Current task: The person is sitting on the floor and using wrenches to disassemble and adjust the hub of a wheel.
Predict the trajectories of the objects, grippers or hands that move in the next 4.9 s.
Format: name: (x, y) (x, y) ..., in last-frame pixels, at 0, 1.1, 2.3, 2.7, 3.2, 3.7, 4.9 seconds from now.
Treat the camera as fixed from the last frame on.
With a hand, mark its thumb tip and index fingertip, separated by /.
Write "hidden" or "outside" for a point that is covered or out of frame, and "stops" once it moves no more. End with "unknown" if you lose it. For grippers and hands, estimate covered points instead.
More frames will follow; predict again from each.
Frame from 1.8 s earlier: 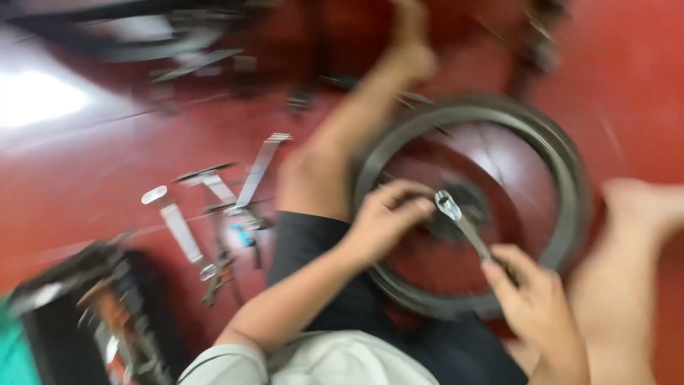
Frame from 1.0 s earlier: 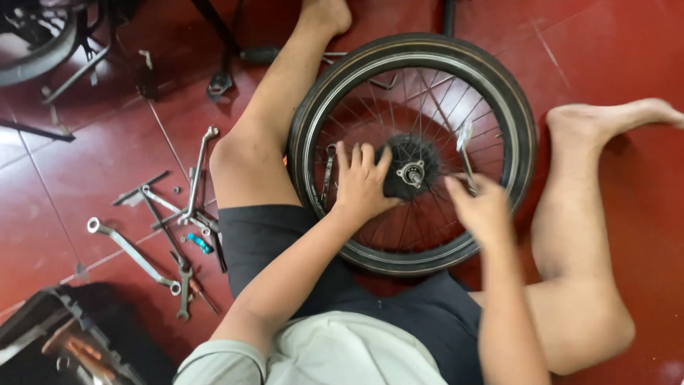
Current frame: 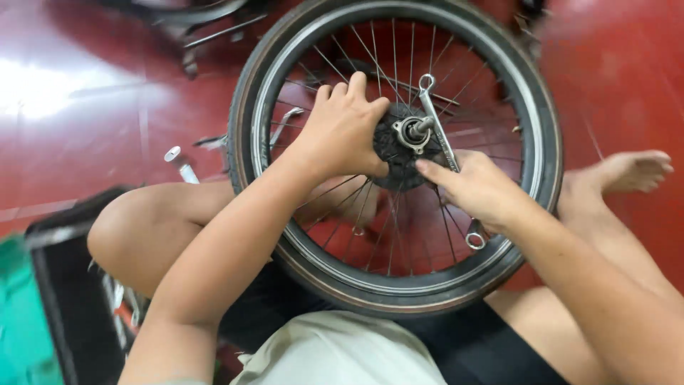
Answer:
spoked bicycle wheel: (395, 150) (277, 166) (288, 165) (294, 188) (319, 229) (328, 231) (336, 218)
silver double-ended ring wrench: (450, 158) (287, 123) (297, 132) (300, 155) (342, 214) (361, 219) (372, 226)
left hand: (381, 175)/(376, 121) (268, 169)/(236, 144) (292, 173)/(252, 161) (292, 197)/(257, 184) (321, 244)/(296, 224) (330, 245)/(309, 221) (331, 240)/(327, 227)
right hand: (418, 166)/(428, 180) (277, 148)/(290, 147) (293, 155)/(308, 152) (298, 179)/(309, 173) (332, 235)/(340, 229) (345, 236)/(353, 231) (379, 232)/(370, 222)

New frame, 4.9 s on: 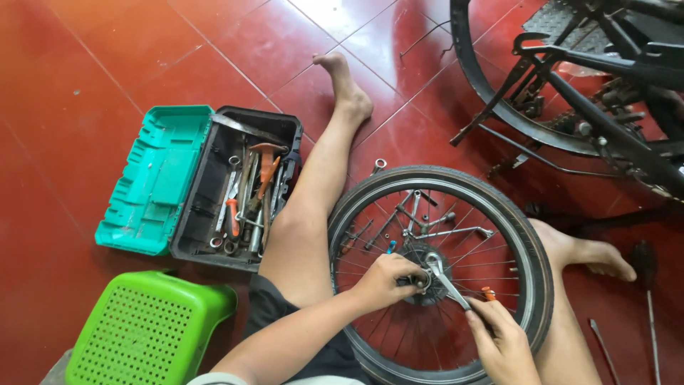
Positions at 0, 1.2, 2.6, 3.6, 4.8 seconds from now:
silver double-ended ring wrench: (466, 306) (499, 317) (498, 310) (465, 297) (439, 289)
left hand: (420, 291)/(425, 277) (420, 283)/(430, 272) (424, 297)/(426, 280) (420, 289)/(432, 278) (408, 305)/(425, 278)
right hand: (469, 316)/(464, 301) (470, 308)/(474, 301) (470, 305)/(471, 301) (437, 302)/(441, 287) (422, 288)/(426, 280)

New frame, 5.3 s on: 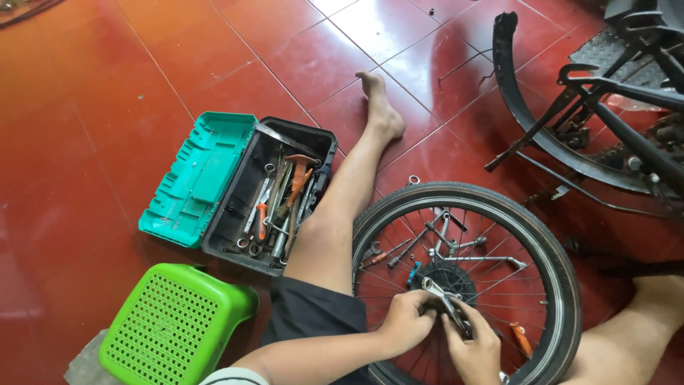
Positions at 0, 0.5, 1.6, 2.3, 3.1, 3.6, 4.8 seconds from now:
spoked bicycle wheel: (464, 289) (458, 287) (459, 284) (456, 288) (483, 284) stops
silver double-ended ring wrench: (463, 326) (463, 326) (454, 322) (462, 327) (517, 302) (534, 297) (524, 343)
left hand: (430, 312)/(446, 304) (433, 307)/(442, 299) (438, 305)/(445, 298) (431, 308)/(439, 296) (462, 335)/(476, 303) (453, 331)/(456, 308) (492, 322)/(498, 305)
right hand: (446, 317)/(454, 300) (447, 311)/(453, 300) (444, 311)/(457, 304) (445, 310)/(456, 302) (495, 296)/(510, 302) (511, 291)/(527, 293) (501, 332)/(516, 328)

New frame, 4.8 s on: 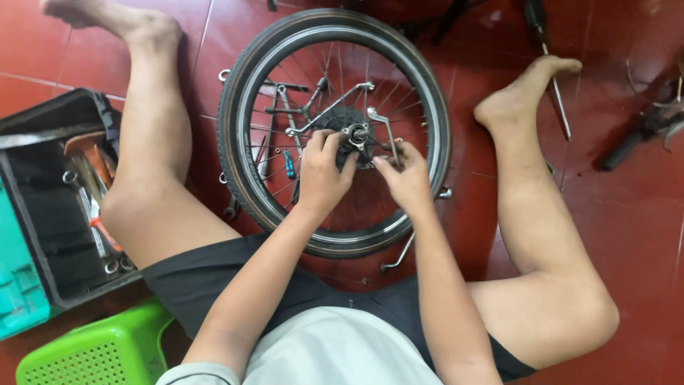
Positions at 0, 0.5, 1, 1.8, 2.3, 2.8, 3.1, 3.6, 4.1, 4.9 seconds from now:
spoked bicycle wheel: (335, 134) (335, 129) (327, 120) (318, 151) (319, 151) (317, 156) (321, 153) (425, 129) (338, 141) (373, 135)
silver double-ended ring wrench: (395, 153) (463, 191) (433, 197) (452, 193) (395, 186) (390, 191) (383, 187) (387, 167) (393, 146) (418, 155)
left hand: (355, 157)/(346, 139) (443, 212)/(446, 200) (383, 224)/(408, 203) (377, 261)/(403, 233) (360, 239)/(354, 207) (259, 168)/(223, 138) (237, 145)/(217, 128) (297, 115)/(297, 64) (246, 131)/(227, 110) (204, 158)/(196, 155)
right hand: (375, 158)/(385, 146) (460, 185)/(467, 176) (424, 185)/(441, 179) (425, 183)/(449, 175) (380, 178)/(381, 170) (374, 165)/(378, 164) (343, 174)/(370, 159) (478, 146)/(479, 141) (360, 142)/(368, 129) (397, 147)/(409, 141)

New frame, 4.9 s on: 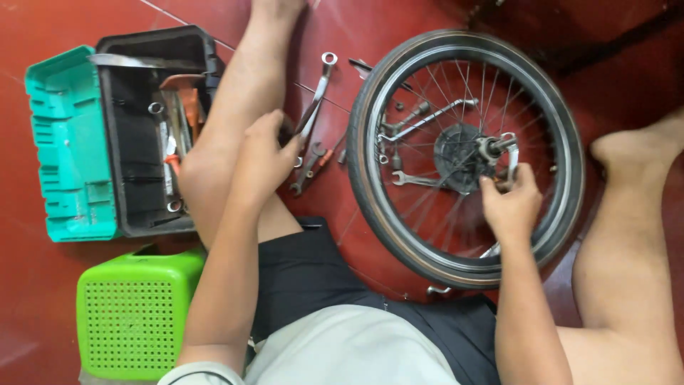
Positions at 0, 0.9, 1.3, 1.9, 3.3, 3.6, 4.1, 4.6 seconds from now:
spoked bicycle wheel: (466, 158) (408, 141) (408, 141) (408, 141) (408, 141) (407, 139) (408, 148) (406, 143)
silver double-ended ring wrench: (507, 192) (417, 218) (428, 223) (514, 242) hidden hidden hidden hidden
dark flat metal tool: (300, 123) (393, 191) (400, 204) (530, 234) (405, 179) (417, 189) (427, 184) (416, 185)
left hand: (299, 139)/(292, 133) (392, 208)/(389, 200) (394, 221)/(392, 212) (523, 249)/(516, 240) (391, 200)/(391, 189) (378, 178)/(362, 160) (393, 203)/(377, 189) (384, 202)/(378, 186)
right hand: (485, 178)/(501, 175) (413, 209)/(419, 194) (429, 215)/(430, 201) (519, 241)/(530, 227) (409, 182)/(407, 173) (420, 178)/(418, 171) (430, 177)/(431, 165) (420, 185)/(419, 173)

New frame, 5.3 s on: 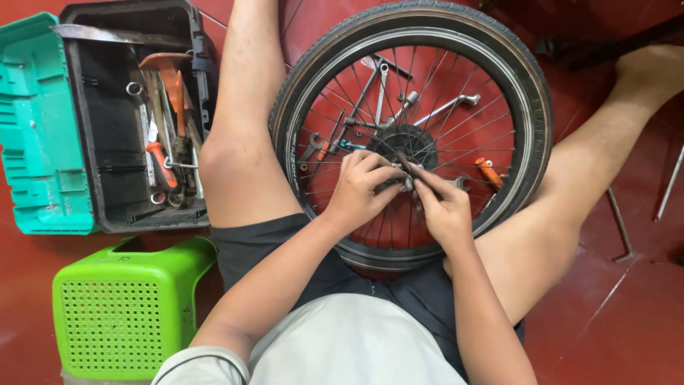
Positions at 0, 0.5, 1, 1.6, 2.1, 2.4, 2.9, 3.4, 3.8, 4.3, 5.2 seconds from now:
spoked bicycle wheel: (409, 139) (412, 140) (412, 144) (409, 153) stops
dark flat metal tool: (413, 176) (416, 179) (416, 187) (412, 191) (412, 181) (414, 193) (414, 194) (414, 193) (414, 195) (412, 186) (412, 188)
right hand: (418, 179)/(414, 166) (420, 187)/(413, 172) (417, 191)/(413, 178) (418, 191)/(411, 180) (416, 186)/(410, 172) (420, 195)/(413, 183) (418, 199)/(413, 185) (418, 191)/(411, 176) stops

